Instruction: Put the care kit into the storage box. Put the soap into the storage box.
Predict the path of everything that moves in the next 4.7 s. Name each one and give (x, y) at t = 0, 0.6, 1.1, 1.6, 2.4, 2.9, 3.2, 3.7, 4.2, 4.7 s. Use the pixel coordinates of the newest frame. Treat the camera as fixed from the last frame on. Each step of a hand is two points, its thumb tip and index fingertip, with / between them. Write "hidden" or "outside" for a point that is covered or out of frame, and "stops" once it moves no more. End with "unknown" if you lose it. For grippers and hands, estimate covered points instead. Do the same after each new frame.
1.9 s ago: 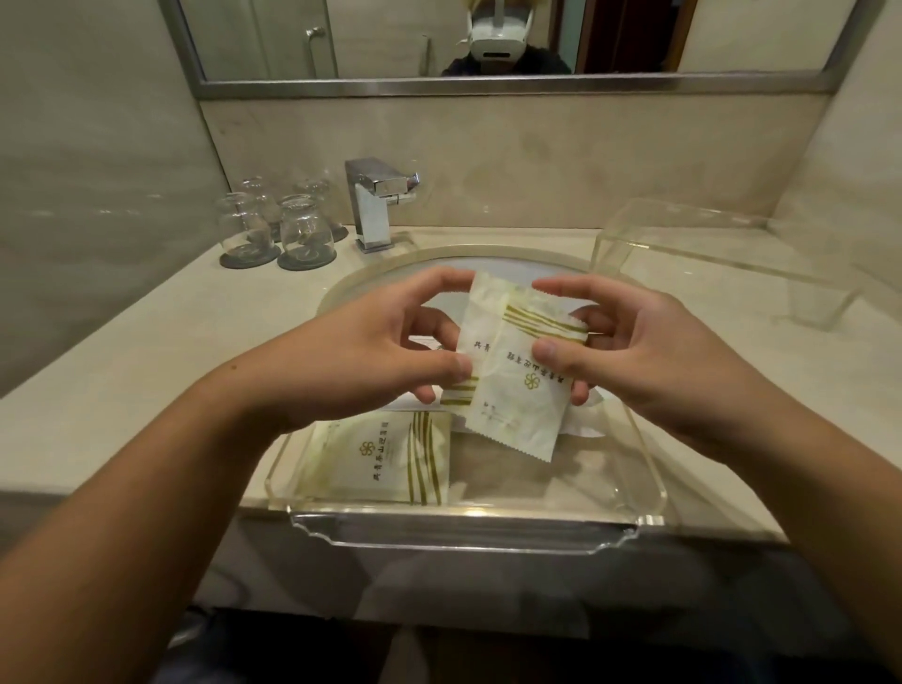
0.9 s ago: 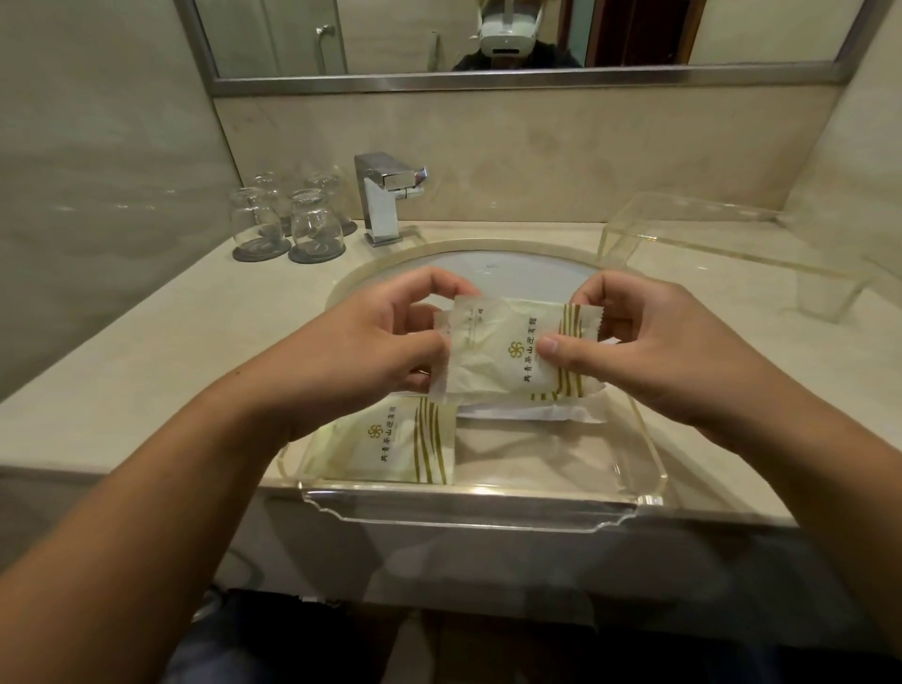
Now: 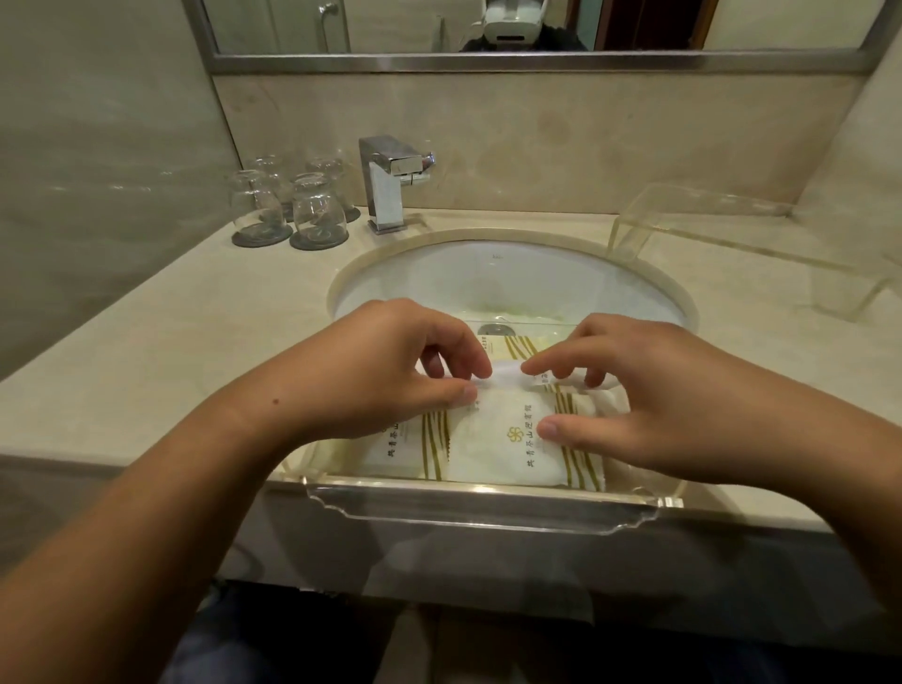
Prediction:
pale yellow care kit sachet: (524, 437) (515, 438) (514, 438) (505, 446) stops
small round wrapped soap: hidden hidden hidden hidden (437, 323) (437, 323) (432, 312) (430, 315) (427, 319) (427, 287)
small round wrapped soap: hidden hidden hidden hidden (418, 353) (418, 353) (418, 353) (421, 356) (430, 356) (465, 270)
left hand: (485, 390)/(500, 376) (507, 428)/(520, 390) (505, 427)/(513, 396) (493, 390)/(501, 366) (424, 272)/(430, 274) (426, 321)/(439, 308) (426, 333)/(451, 315) (423, 342)/(440, 328) (423, 351)/(439, 331) (422, 302)/(434, 279)
right hand: (533, 431)/(507, 372) (526, 444)/(505, 382) (521, 438)/(507, 410) (533, 401)/(520, 382) (500, 294)/(495, 294) (463, 339)/(447, 327) (442, 351)/(423, 338) (429, 351)/(412, 344) (435, 363)/(420, 348) (462, 285)/(449, 254)

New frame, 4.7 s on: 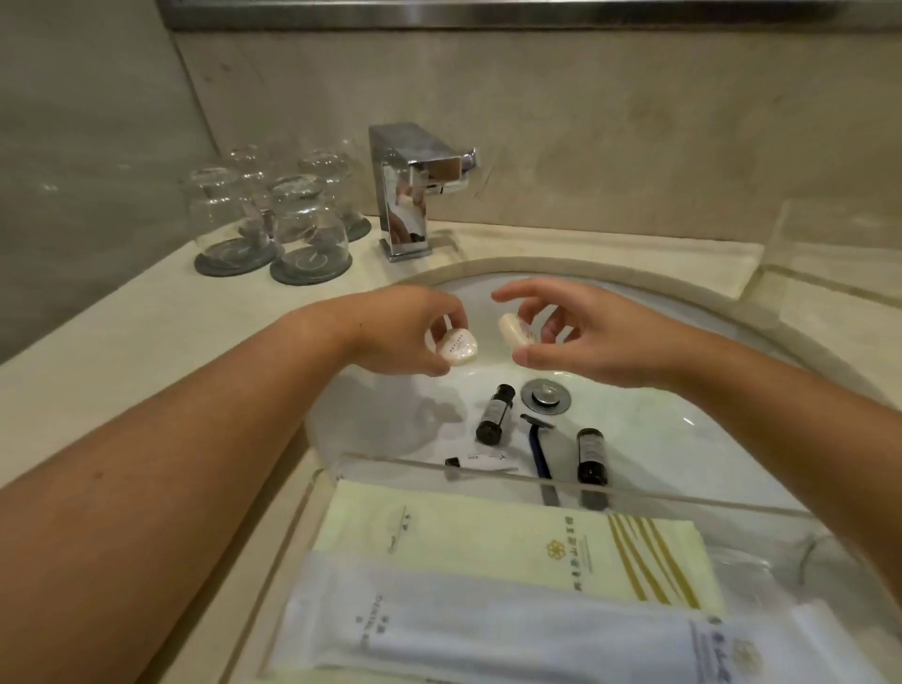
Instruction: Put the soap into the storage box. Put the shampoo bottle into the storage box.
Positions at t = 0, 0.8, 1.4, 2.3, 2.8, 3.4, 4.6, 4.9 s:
small round wrapped soap: (457, 346) (673, 510) outside outside outside outside stops
small round wrapped soap: (516, 331) outside outside outside outside stops
left hand: (449, 368)/(467, 332) (724, 639)/(747, 472) outside outside outside outside (490, 367)/(513, 366) (493, 393)/(512, 384)
right hand: (512, 356)/(493, 306) outside unknown

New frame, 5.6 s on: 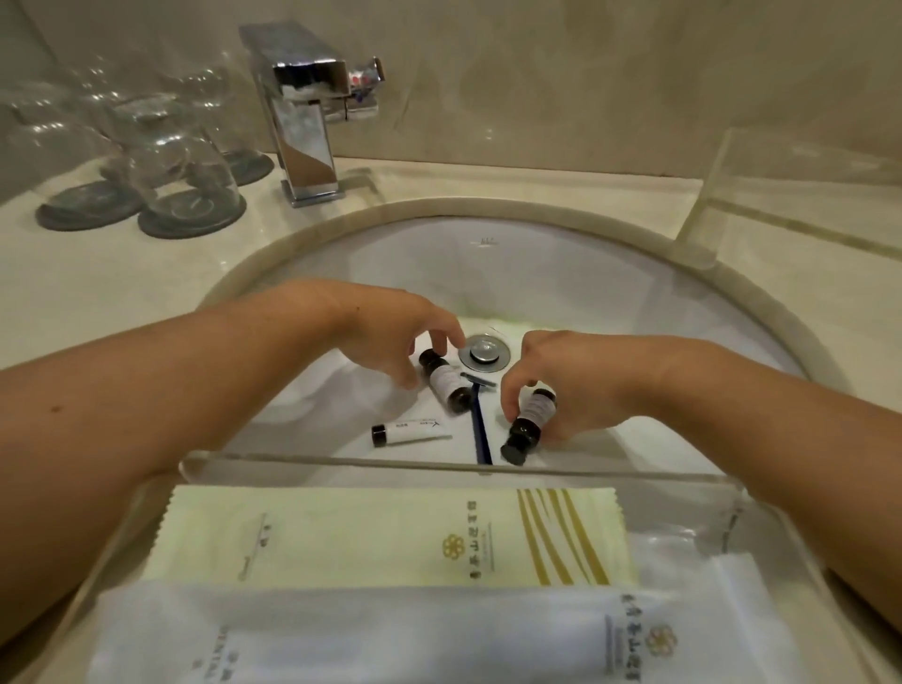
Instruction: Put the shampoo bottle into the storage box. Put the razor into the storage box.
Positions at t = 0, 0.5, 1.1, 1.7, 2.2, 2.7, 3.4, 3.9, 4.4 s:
small dark bottle with white label: (445, 381) (456, 390) (406, 311) (165, 655) outside outside outside stops
small dark bottle with white label: (530, 424) (529, 424) (535, 326) outside hidden outside outside stops
left hand: (419, 387)/(464, 351) (436, 395)/(438, 379) (385, 328)/(398, 304) outside unknown
right hand: (538, 445)/(504, 423) (535, 447)/(506, 418) (525, 345)/(512, 307) unknown

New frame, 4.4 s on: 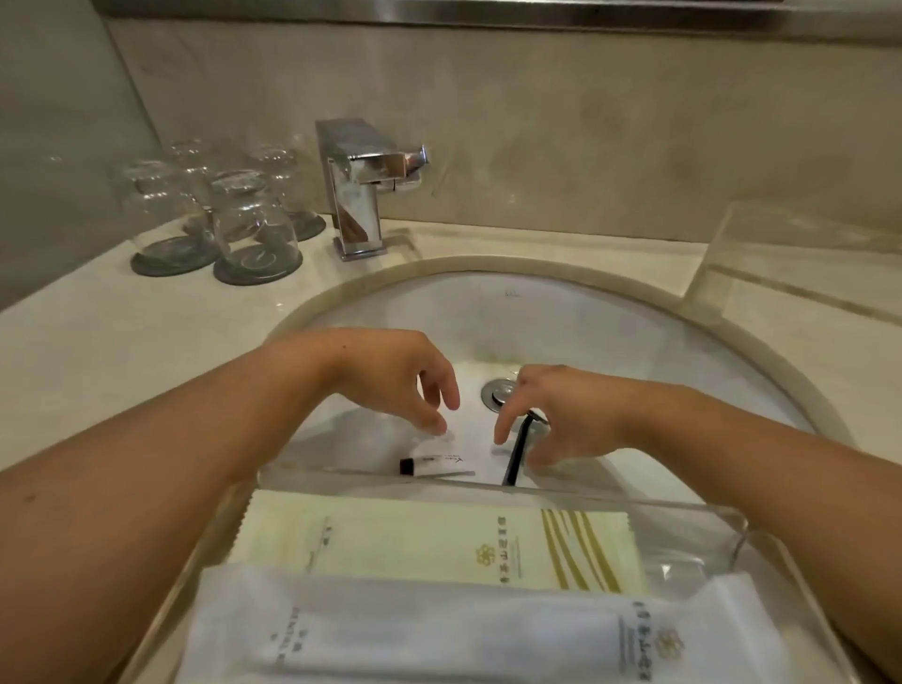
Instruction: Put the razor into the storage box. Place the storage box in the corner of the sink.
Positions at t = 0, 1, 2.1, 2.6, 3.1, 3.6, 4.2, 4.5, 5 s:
dark blue razor: (519, 447) (505, 401) (603, 429) (422, 582) (340, 570) (360, 563) (889, 327) stops
small white tube with black cap: (437, 464) (442, 428) (298, 527) outside outside stops
clear acrylic storage tray: (486, 590) (486, 590) (486, 590) (486, 590) (486, 590) (486, 590) (486, 590) (484, 595) (621, 468)
left hand: (450, 428)/(458, 410) (437, 438)/(424, 424) (226, 615)/(257, 576) outside outside outside unknown
right hand: (528, 463)/(492, 440) (510, 407)/(511, 400) (664, 570)/(702, 572) outside outside outside unknown

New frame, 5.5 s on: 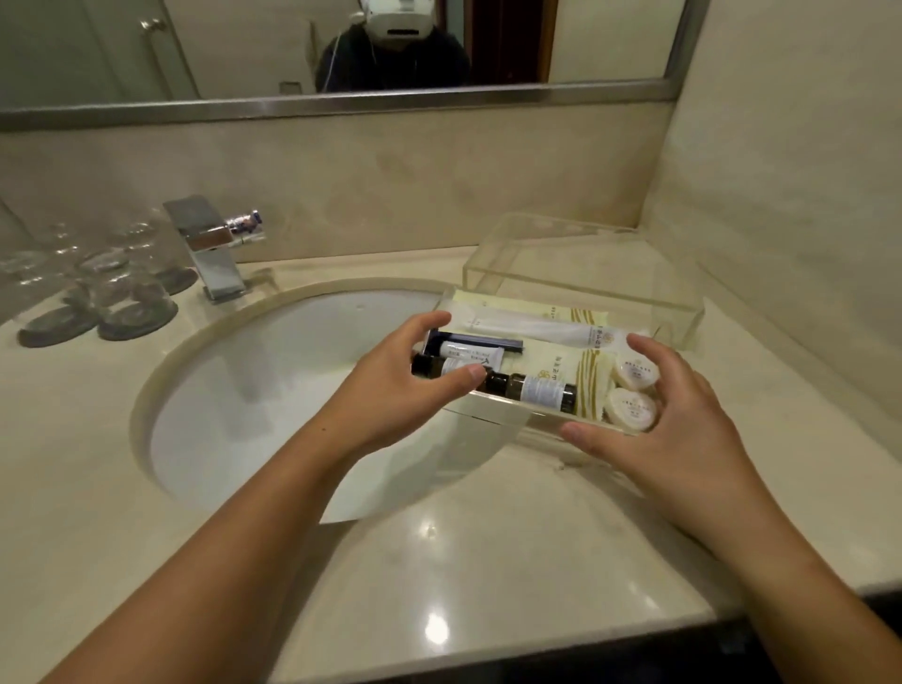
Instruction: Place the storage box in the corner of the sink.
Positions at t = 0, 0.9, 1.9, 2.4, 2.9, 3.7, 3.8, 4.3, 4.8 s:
clear acrylic storage tray: (536, 360) (561, 323) (558, 320) (561, 318) (572, 293) (578, 265) (580, 263) (586, 262) (584, 246)
clear acrylic outer case: (585, 271) (585, 271) (585, 271) (585, 271) (585, 271) (579, 253) (581, 252) (593, 256) (588, 242)
left hand: (479, 366)/(451, 310) (514, 328)/(485, 278) (515, 354)/(488, 286) (512, 349)/(483, 283) (524, 315)/(486, 257) (519, 276)/(485, 257) (518, 278)/(488, 260) (505, 276)/(497, 263) (515, 270)/(512, 252)
right hand: (564, 435)/(625, 329) (591, 375)/(645, 296) (570, 380)/(612, 296) (595, 381)/(655, 304) (614, 342)/(666, 285) (634, 294)/(661, 262) (639, 290)/(665, 258) (584, 284)/(652, 267) (596, 269)/(649, 245)

